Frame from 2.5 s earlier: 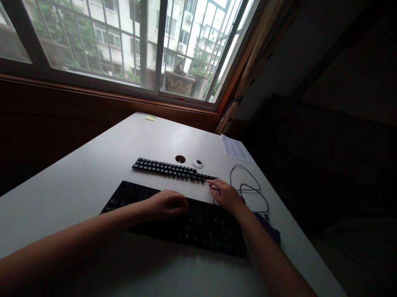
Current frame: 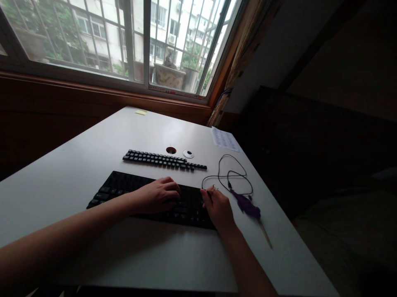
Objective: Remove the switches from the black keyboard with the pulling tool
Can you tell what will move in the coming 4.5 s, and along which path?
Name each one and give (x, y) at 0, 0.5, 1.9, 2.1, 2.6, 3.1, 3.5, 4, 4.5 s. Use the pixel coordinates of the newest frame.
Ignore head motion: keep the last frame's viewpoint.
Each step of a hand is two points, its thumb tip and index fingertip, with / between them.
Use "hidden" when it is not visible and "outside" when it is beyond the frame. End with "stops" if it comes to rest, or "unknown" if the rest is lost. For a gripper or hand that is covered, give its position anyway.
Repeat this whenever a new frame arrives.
wire keycap puller: (210, 195) (217, 193) (219, 192) (222, 192) (209, 192) (192, 186) (194, 188) (188, 190) (193, 190)
black keycap: hidden hidden (205, 199) (207, 198) (193, 197) (178, 189) (176, 189) (173, 187) (171, 184)
left hand: (175, 204)/(181, 201) (175, 204)/(181, 201) (175, 204)/(181, 201) (175, 203)/(181, 201) (175, 203)/(182, 196) (174, 197)/(178, 187) (171, 194)/(175, 188) (169, 190)/(173, 185) (172, 187)/(173, 183)
right hand: (203, 192)/(203, 199) (211, 189)/(211, 193) (214, 186)/(211, 196) (217, 186)/(214, 196) (202, 187)/(199, 195) (185, 181)/(182, 189) (187, 182)/(183, 189) (180, 188)/(179, 188) (187, 183)/(184, 194)

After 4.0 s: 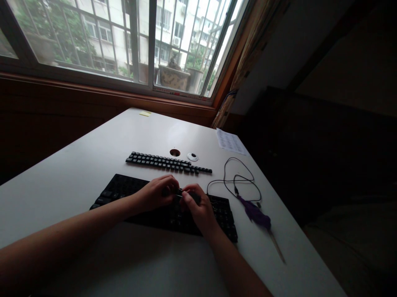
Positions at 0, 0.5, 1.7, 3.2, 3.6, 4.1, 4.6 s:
wire keycap puller: (193, 196) (198, 196) (194, 196) (192, 196) (194, 197) (212, 179) (210, 179)
black keycap: (177, 192) (176, 189) (177, 191) (179, 192) (181, 192) (203, 177) (203, 175)
right hand: (185, 194)/(184, 193) (193, 189)/(189, 200) (184, 194)/(182, 192) (183, 195)/(181, 191) (187, 195)/(186, 193) (206, 178)/(205, 177) (206, 176)/(204, 173)

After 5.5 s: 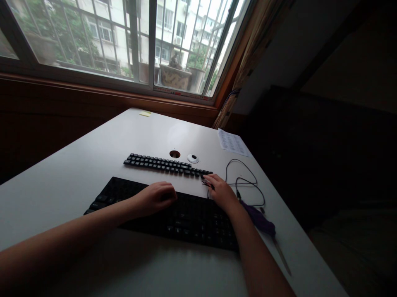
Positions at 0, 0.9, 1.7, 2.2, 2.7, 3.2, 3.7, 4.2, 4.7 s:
wire keycap puller: (209, 185) (207, 185) (216, 180) (229, 190) (234, 202) (234, 204) (232, 204) (221, 210) (225, 208)
left hand: (174, 200)/(176, 200) (174, 201)/(176, 201) (174, 200)/(177, 201) (174, 202)/(176, 204) (176, 205)/(181, 206) (177, 220)/(191, 213) (176, 227)/(190, 223) stops
right hand: (210, 185)/(203, 177) (207, 186)/(200, 175) (211, 178)/(206, 173) (229, 180)/(225, 189) (224, 200)/(225, 206) (231, 198)/(225, 208) (228, 200)/(223, 208) (210, 209)/(213, 214) (213, 204)/(217, 214)

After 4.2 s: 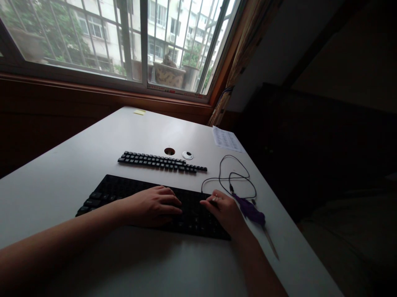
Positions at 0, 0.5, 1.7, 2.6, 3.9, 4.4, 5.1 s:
wire keycap puller: (214, 202) (217, 200) (215, 180) (186, 182) (187, 186) (195, 183) (185, 188)
black keycap: hidden hidden (200, 191) (173, 187) (167, 185) stops
left hand: (171, 219)/(184, 215) (171, 220)/(184, 215) (171, 202)/(178, 197) (169, 192)/(169, 187) (167, 188)/(168, 182) (166, 188)/(166, 181) (169, 191)/(168, 183)
right hand: (203, 202)/(207, 207) (206, 197)/(210, 207) (202, 177)/(201, 186) (175, 180)/(177, 183) (189, 177)/(183, 184) (187, 178)/(183, 182) (174, 186)/(173, 183)

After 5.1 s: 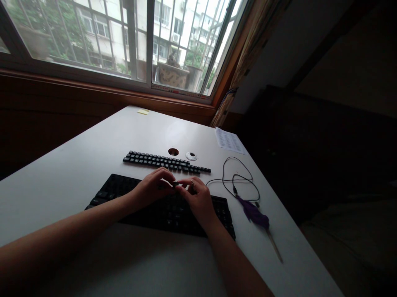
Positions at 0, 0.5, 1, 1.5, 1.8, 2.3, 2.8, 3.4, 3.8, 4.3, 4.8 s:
wire keycap puller: (191, 189) (213, 177) (214, 177) (218, 178) (215, 181) (211, 179) (210, 179) stops
black keycap: (174, 184) (203, 177) (205, 176) (206, 176) (205, 176) (204, 174) (202, 174) stops
left hand: (174, 191)/(174, 183) (173, 190)/(173, 192) stops
right hand: (180, 186)/(178, 184) (206, 177)/(205, 177) (208, 176)/(207, 176) (214, 177)/(210, 173) (212, 182)/(205, 176) (209, 178)/(203, 173) (207, 178)/(202, 173) stops

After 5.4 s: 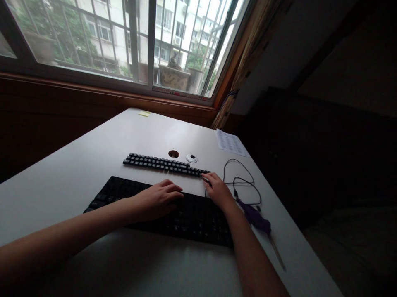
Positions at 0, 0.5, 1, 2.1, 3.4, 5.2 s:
left hand: (176, 207)/(185, 199) (193, 195)/(197, 191) (196, 196)/(197, 188) (197, 195)/(200, 183) (193, 189)/(190, 187) (179, 186)/(179, 188)

